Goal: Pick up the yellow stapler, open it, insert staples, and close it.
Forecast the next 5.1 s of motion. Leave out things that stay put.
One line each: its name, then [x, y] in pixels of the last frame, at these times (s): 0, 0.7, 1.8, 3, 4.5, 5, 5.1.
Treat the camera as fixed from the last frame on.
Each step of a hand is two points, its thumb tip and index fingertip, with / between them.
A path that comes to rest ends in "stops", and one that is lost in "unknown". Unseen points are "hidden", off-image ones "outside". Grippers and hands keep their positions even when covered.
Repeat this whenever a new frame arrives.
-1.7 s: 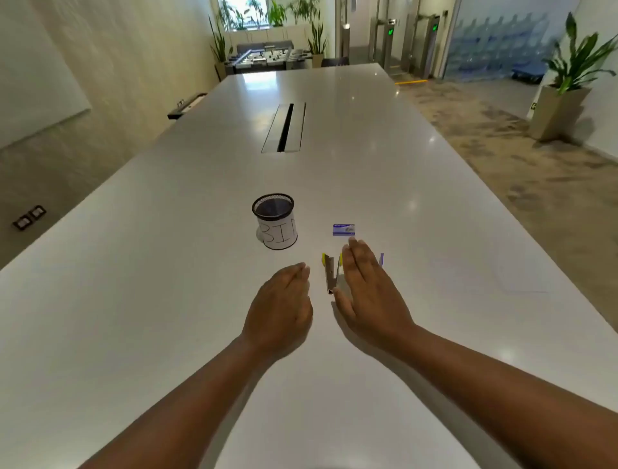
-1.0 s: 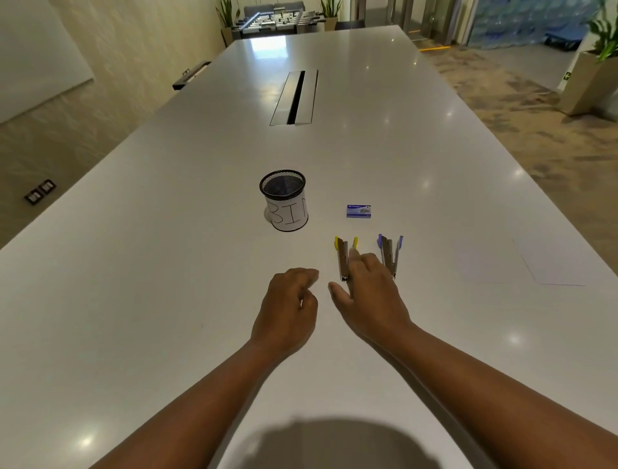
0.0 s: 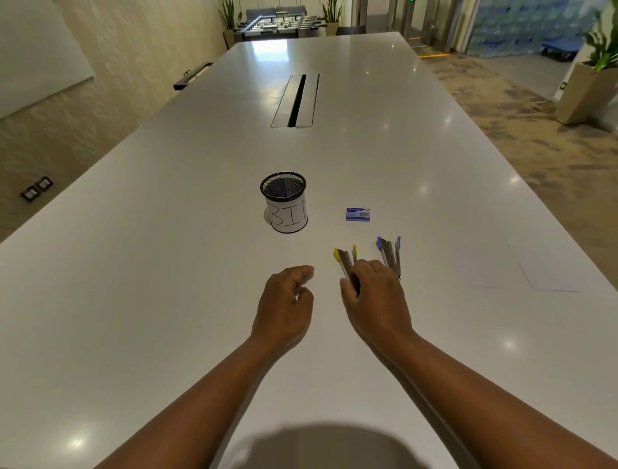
yellow stapler: [349, 266] [343, 266] [350, 282] [341, 283] [345, 303] stops
left hand: [301, 291]/[312, 268] [331, 260]/[333, 270] [319, 251]/[326, 271] [332, 258]/[330, 247] [337, 260]/[335, 254] stops
right hand: [347, 279]/[353, 282] [337, 259]/[334, 277] [360, 255]/[355, 270] [350, 295]/[355, 299] [333, 294]/[340, 280] [333, 293]/[335, 269] [333, 291]/[335, 268]

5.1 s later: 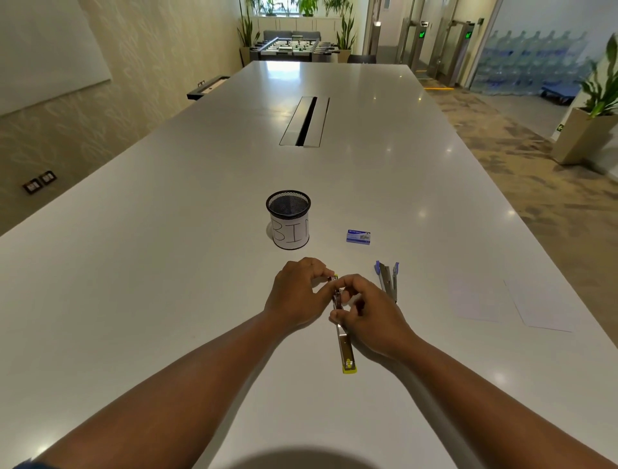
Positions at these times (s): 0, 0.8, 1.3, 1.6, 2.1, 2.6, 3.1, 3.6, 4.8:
left hand: [339, 281]/[333, 274] [348, 234]/[350, 227] [362, 242]/[363, 233] stops
right hand: [330, 313]/[333, 289] [382, 239]/[379, 234] [366, 245]/[367, 234] [371, 245]/[370, 238] [382, 240]/[377, 238] [370, 236]/[380, 246] [376, 238]/[370, 238] [367, 241]/[370, 239] [375, 239]/[377, 243]

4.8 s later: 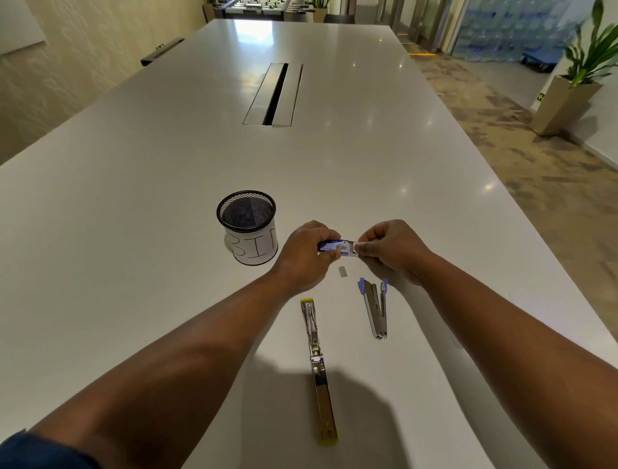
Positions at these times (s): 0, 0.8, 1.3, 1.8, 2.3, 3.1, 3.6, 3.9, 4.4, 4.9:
strip of staples: [343, 272] [343, 272] [337, 272] [330, 272] hidden hidden hidden hidden hidden hidden
left hand: [338, 251]/[339, 238] [340, 251]/[341, 238] [336, 252]/[334, 228] [326, 268]/[332, 263] [312, 295]/[315, 288] [311, 313]/[317, 317] [308, 319]/[316, 323] [313, 331]/[316, 325] [298, 320]/[303, 308] [298, 306]/[301, 305]
right hand: [358, 246]/[361, 250] [354, 250]/[352, 248] [351, 281]/[346, 269] [333, 279]/[333, 274] [326, 327]/[325, 320] [313, 346]/[319, 350] [313, 346]/[320, 349] [314, 346]/[321, 350] [311, 346]/[319, 350] [305, 351]/[309, 327]

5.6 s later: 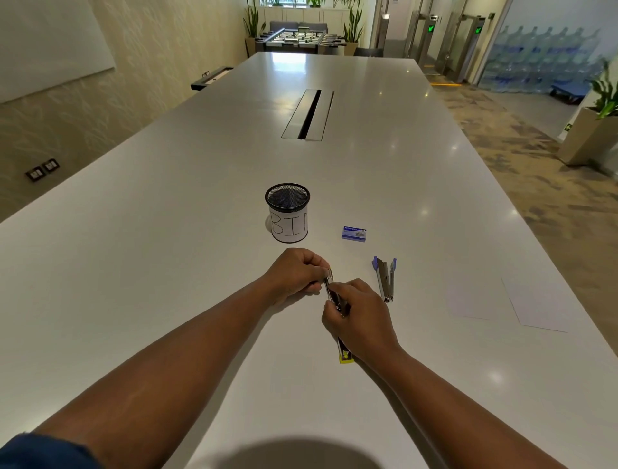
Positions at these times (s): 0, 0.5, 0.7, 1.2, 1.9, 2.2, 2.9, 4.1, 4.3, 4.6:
yellow stapler: [337, 311] [337, 311] [338, 310] [338, 311] [339, 310] [339, 311] [340, 297] [332, 273] [332, 272] [338, 281]
left hand: [323, 277]/[326, 277] [323, 277]/[325, 275] [322, 275]/[325, 274] [321, 276]/[325, 275] [328, 278]/[328, 274] [328, 276]/[328, 274] [334, 263]/[334, 263] [332, 272]/[338, 264] [324, 244]/[339, 268] [331, 245]/[333, 278]
right hand: [331, 301]/[329, 291] [329, 302]/[325, 279] [329, 301]/[322, 275] [330, 300]/[330, 299] [328, 300]/[343, 263] [330, 316]/[350, 316] [340, 303]/[352, 318] [329, 284]/[341, 266] [334, 283]/[339, 270] [336, 283]/[338, 296]

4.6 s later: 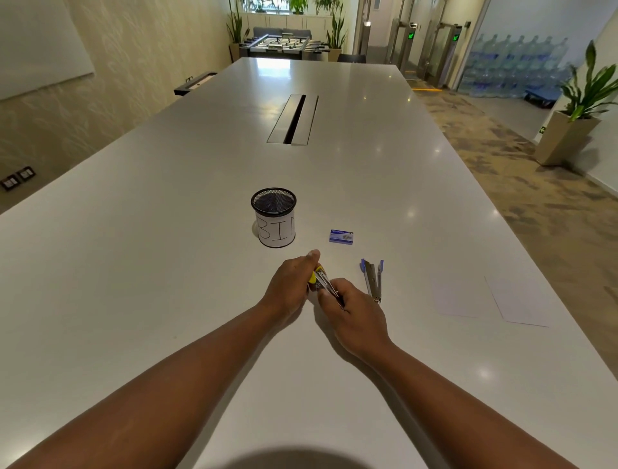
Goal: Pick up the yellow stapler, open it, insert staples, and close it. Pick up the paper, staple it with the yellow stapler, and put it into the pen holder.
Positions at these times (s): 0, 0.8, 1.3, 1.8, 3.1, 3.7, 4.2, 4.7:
yellow stapler: [326, 284] [324, 295] [327, 292] [445, 291] [497, 291] [422, 254] [409, 241] [419, 235]
small white paper sheet: [455, 296] [455, 296] [455, 296] hidden [449, 279] [389, 253] [367, 246] [365, 248]
left hand: [319, 248]/[321, 282] [318, 259]/[315, 283] [316, 262]/[326, 280] [385, 267]/[386, 280] [447, 283]/[436, 255] [377, 254]/[383, 237] [356, 232]/[368, 233] [350, 238]/[350, 236]
right hand: [324, 287]/[327, 300] [315, 296]/[326, 300] [319, 295]/[328, 298] [439, 303]/[451, 300] [461, 283]/[463, 283] [389, 247]/[385, 241] [376, 240]/[384, 245] [387, 234]/[392, 221]

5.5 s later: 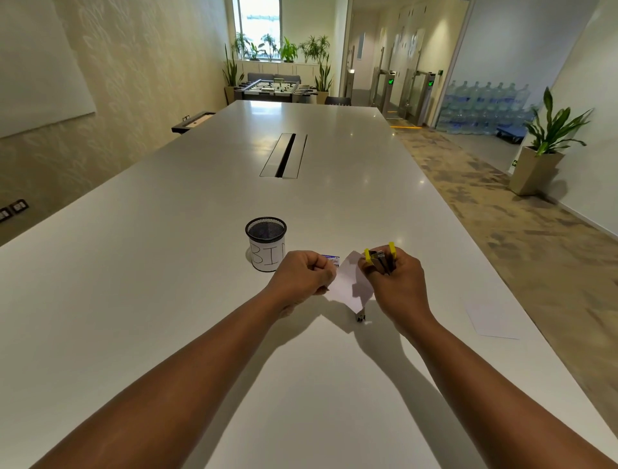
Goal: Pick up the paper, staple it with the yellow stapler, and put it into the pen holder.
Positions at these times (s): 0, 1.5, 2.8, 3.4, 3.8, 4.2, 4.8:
yellow stapler: [382, 261] [384, 263] [384, 265] [379, 276] [369, 279] [366, 273] [377, 275]
small white paper sheet: [350, 283] [344, 276] [344, 283] [335, 285] [331, 295] [334, 295] [320, 273]
left hand: [332, 274]/[334, 276] [339, 267]/[338, 251] [337, 267]/[338, 260] [333, 268]/[334, 264] [338, 272]/[341, 273] [339, 265]/[339, 271] [315, 247]/[318, 253]
right hand: [362, 263]/[363, 264] [358, 265]/[354, 262] [352, 267]/[353, 275] [350, 275]/[346, 287] [340, 280]/[346, 300] [340, 276]/[356, 302] [350, 273]/[358, 295]

